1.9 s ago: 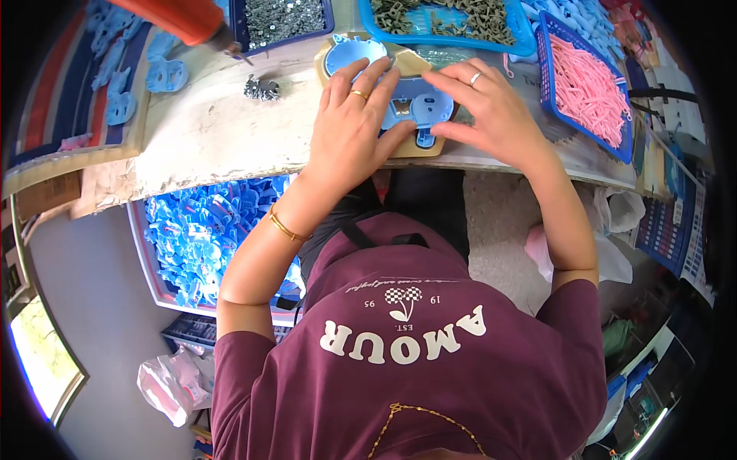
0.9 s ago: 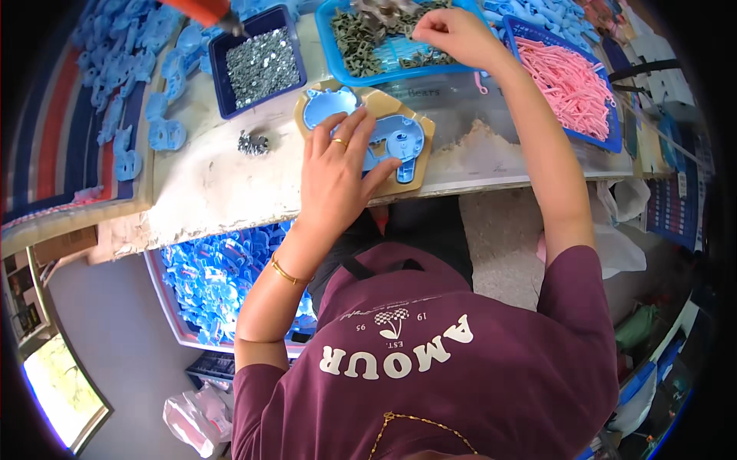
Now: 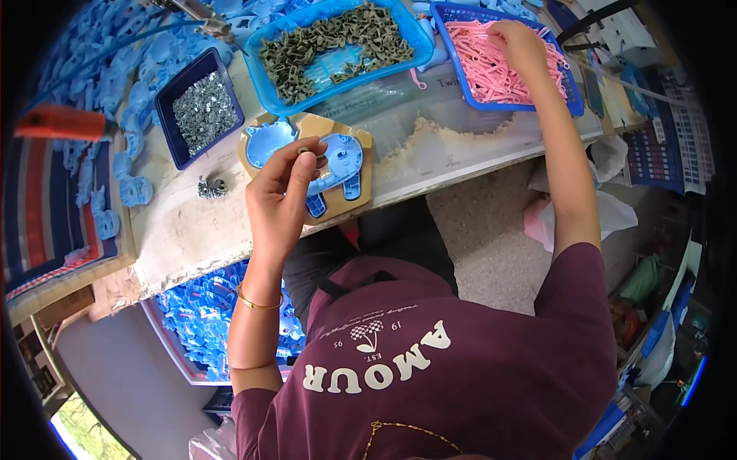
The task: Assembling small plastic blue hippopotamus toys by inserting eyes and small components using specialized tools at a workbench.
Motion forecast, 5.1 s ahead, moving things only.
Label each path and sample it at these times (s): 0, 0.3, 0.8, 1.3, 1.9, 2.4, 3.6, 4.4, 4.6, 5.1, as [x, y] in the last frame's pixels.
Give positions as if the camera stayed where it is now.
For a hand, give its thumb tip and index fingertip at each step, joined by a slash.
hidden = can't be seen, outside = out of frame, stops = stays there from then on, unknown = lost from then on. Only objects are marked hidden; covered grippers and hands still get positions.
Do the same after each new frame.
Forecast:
small olive plastic crank piece: [305, 152] [311, 153] [303, 156] [307, 141] [310, 132] [303, 140] [320, 173] [306, 176] hidden hidden
pink plastic link arm: hidden hidden [517, 44] [385, 131] [338, 184] [330, 153] [329, 170] [312, 170] stops
left hand: [309, 154]/[316, 140] [315, 157]/[322, 146] [306, 158]/[313, 146] [312, 137]/[319, 136] [301, 128]/[304, 132] [300, 132]/[309, 137] [317, 157]/[325, 161] [260, 170]/[261, 164] [312, 197]/[306, 178] [327, 199]/[309, 180]
right hand: [496, 40]/[494, 30] [497, 38]/[493, 28] [509, 44]/[508, 39] [400, 109]/[384, 103] [357, 173]/[347, 165] [354, 171]/[348, 168] [347, 171]/[334, 160] [321, 171]/[323, 161] [324, 168]/[322, 158] [323, 164]/[323, 157]

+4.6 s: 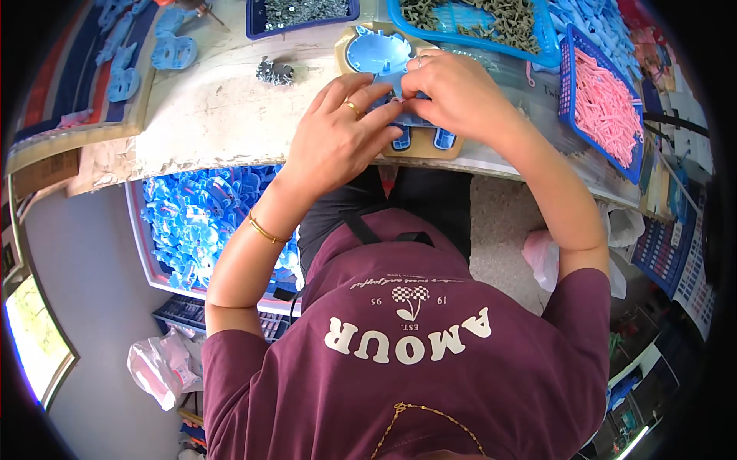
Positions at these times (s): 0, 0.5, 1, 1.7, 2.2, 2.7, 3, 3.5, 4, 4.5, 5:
pink plastic link arm: [403, 100] [401, 101] [421, 98] [429, 100] stops
orange electric screwdriver: [190, 3] hidden hidden hidden outside outside outside [436, 24] [443, 25] [463, 35] [505, 33]
right hand: [411, 105]/[413, 95] [411, 101]/[413, 94] [442, 105]/[447, 100] unknown

